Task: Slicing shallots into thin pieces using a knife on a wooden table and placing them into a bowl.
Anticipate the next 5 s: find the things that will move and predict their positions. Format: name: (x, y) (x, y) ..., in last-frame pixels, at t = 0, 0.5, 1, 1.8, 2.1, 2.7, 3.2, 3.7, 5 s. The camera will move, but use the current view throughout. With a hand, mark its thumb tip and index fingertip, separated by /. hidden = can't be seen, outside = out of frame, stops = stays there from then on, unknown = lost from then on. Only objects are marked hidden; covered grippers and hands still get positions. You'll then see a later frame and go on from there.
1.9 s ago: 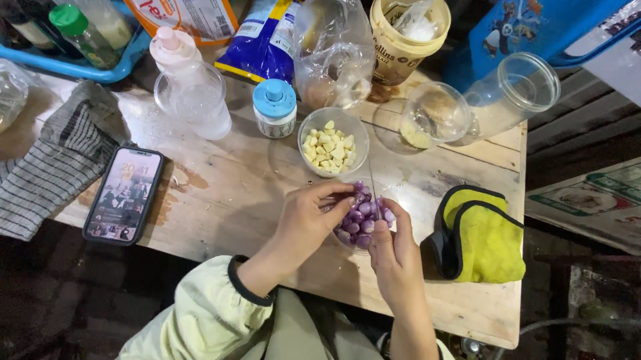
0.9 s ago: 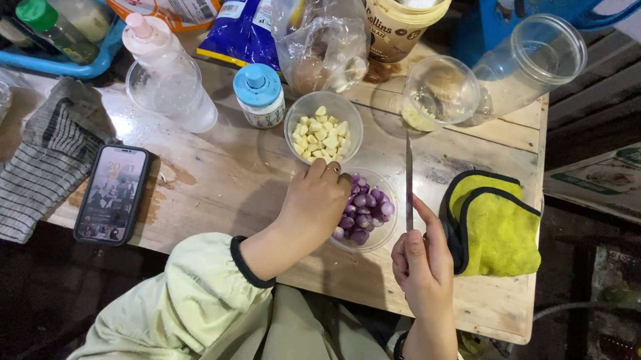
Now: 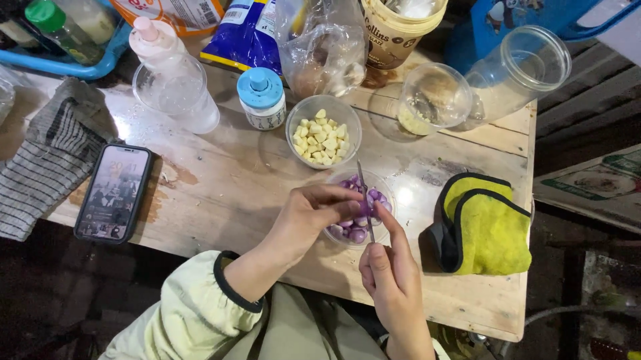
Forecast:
steel kitchen knife: (368, 215) (359, 204) (365, 202) (360, 202) (365, 203) (365, 203) (374, 206) (366, 209) (354, 211)
peeled purple shallot: (366, 207) (363, 213) (364, 218) (359, 213) (360, 214) (351, 203) (341, 195) (345, 197) (359, 217)
left hand: (359, 207)/(363, 198) (361, 217)/(363, 203) (360, 225)/(360, 208) (354, 218)/(356, 203) (355, 222)/(354, 210) (344, 203)/(350, 194) (333, 200)/(340, 184) (342, 202)/(349, 190) (355, 224)/(353, 212)
right hand: (375, 245)/(378, 207) (369, 246)/(375, 210) (367, 238)/(368, 216) (364, 228)/(363, 211) (368, 227)/(362, 213) (372, 220)/(358, 212) (379, 222)/(394, 189) (371, 221)/(376, 223) (361, 251)/(369, 214)

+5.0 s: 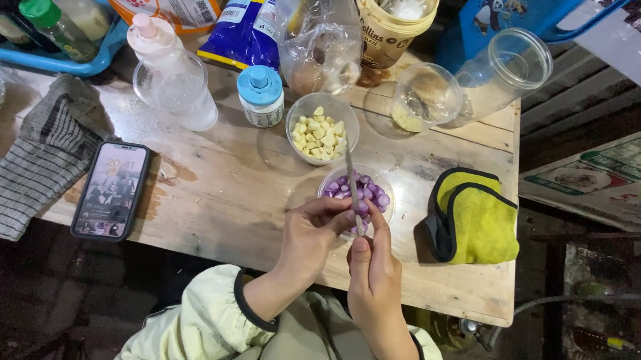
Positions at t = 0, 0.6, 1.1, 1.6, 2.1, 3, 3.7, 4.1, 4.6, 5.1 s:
steel kitchen knife: (356, 202) (371, 200) (369, 200) (372, 194) (379, 189) (377, 194) (425, 203) (422, 204) (427, 206) (436, 209)
peeled purple shallot: (361, 208) (370, 220) (365, 212) (360, 208) (356, 206) (333, 187) hidden hidden hidden hidden
left hand: (357, 214)/(354, 204) (362, 226)/(361, 216) (357, 217)/(361, 197) (358, 213)/(361, 195) (359, 217)/(357, 183) (336, 193)/(336, 178) (324, 199)/(327, 207) (329, 194)/(327, 196) (332, 189)/(328, 192) (338, 189)/(343, 178)
right hand: (364, 240)/(369, 205) (375, 231)/(371, 217) (372, 230)/(370, 223) (377, 222)/(371, 220) (385, 210)/(378, 215) (383, 213)/(393, 179) (428, 218)/(434, 188) (426, 225)/(423, 199) (434, 227)/(425, 200) (441, 227)/(435, 202)

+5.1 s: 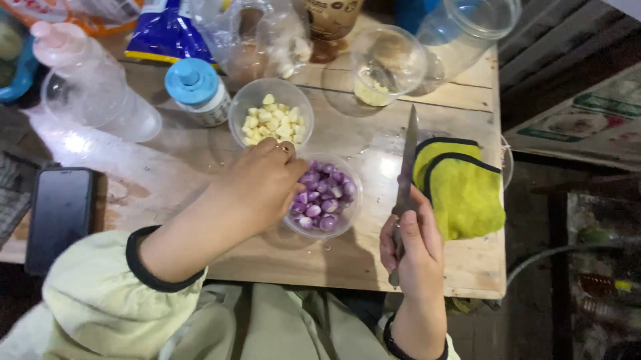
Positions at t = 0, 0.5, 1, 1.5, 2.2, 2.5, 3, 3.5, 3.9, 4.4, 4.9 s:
steel kitchen knife: (404, 193) (329, 205) (308, 210) (312, 209) (293, 213) (303, 221) (308, 233) (322, 234) (327, 239) (315, 234) (300, 245)
peeled purple shallot: hidden (319, 202) (310, 201) (315, 207) (301, 210) (309, 218) (314, 227) (309, 237) (307, 240) (300, 237) (301, 246)
left hand: (297, 185)/(301, 172) (314, 214)/(322, 192) (303, 207)/(311, 187) (312, 215)/(316, 191) (296, 218)/(306, 193) (304, 229)/(307, 206) (309, 240)/(316, 218) (304, 251)/(293, 228) (286, 250)/(288, 233) (278, 258)/(282, 244) (303, 255)/(295, 245)
right hand: (408, 213)/(404, 184) (337, 234)/(336, 194) (321, 245)/(326, 202) (321, 245)/(329, 199) (307, 252)/(318, 203) (308, 262)/(325, 208) (318, 272)/(330, 219) (326, 279)/(328, 227) (330, 271)/(327, 230) (321, 261)/(312, 229) (308, 269)/(313, 236)

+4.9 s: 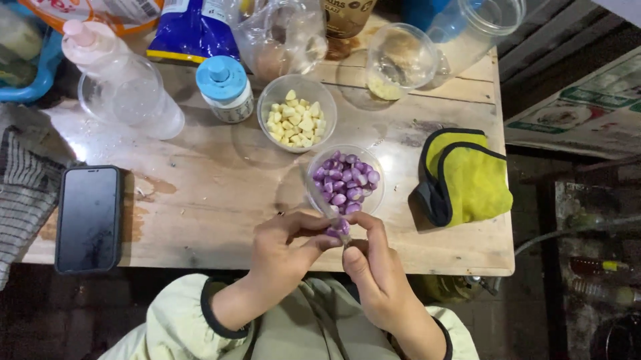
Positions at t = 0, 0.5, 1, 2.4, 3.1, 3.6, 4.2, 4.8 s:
steel kitchen knife: (338, 228) (346, 218) (354, 204) (358, 189) (327, 216) (333, 208) (337, 198) (352, 196)
peeled purple shallot: (338, 229) (349, 231) (352, 222) (321, 196) (331, 208) (338, 212) (340, 207) (331, 205)
left hand: (339, 237)/(331, 228) (347, 239)/(341, 227) (340, 233)/(340, 219) (333, 206)/(320, 184) (332, 214)/(335, 193) (338, 224)/(334, 204) (339, 220)/(335, 198) (327, 213)/(333, 195)
right hand: (351, 248)/(347, 220) (362, 247)/(354, 220) (365, 227)/(352, 215) (372, 203)/(364, 189) (342, 245)/(343, 199) (343, 237)/(350, 202) (347, 221)/(346, 203) (362, 199)/(337, 199)

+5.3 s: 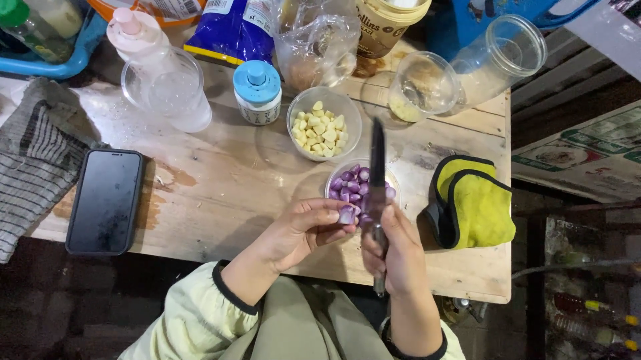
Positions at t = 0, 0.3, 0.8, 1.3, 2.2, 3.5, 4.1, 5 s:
steel kitchen knife: (377, 205) (384, 202) (353, 207) (345, 210) (352, 207) (363, 199) (375, 198) (365, 198)
peeled purple shallot: (347, 214) (339, 201) (354, 205) (352, 210) (358, 216) (361, 210) stops
left hand: (338, 215)/(351, 207) (331, 205)/(340, 191) (352, 209)/(354, 188) (348, 213)/(345, 207) (350, 213)/(349, 200) (353, 210)/(354, 207) (360, 216)/(358, 198) (355, 213)/(353, 193)
right hand: (385, 208)/(367, 208) (394, 209)/(384, 186) (366, 234)/(362, 198) (358, 239)/(359, 205) (359, 232)/(362, 207) (368, 219)/(359, 210) (382, 210)/(363, 202) (371, 222)/(363, 198)

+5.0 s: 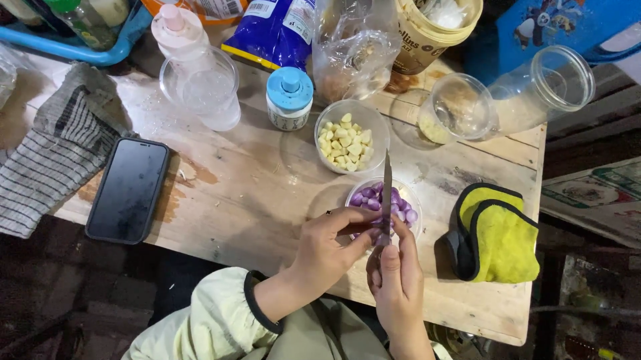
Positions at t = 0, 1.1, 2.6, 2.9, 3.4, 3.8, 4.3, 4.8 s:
steel kitchen knife: (387, 220) (388, 226) (397, 235) (406, 230) (526, 164) (523, 179) (499, 180) (421, 242)
peeled purple shallot: (382, 230) (370, 224) (367, 218) hidden hidden hidden hidden hidden
left hand: (375, 234)/(376, 214) (377, 232)/(373, 214) (372, 230)/(369, 213) (373, 220)/(382, 209) (371, 237)/(380, 231) (370, 234)/(371, 237) (388, 238)/(387, 208) (383, 223)/(387, 209)
right hand: (391, 246)/(384, 219) (396, 239)/(381, 218) (403, 246)/(392, 235) (414, 248)/(414, 213) (533, 173)/(519, 150) (525, 194)/(510, 170) (506, 201)/(495, 174) (427, 262)/(420, 231)

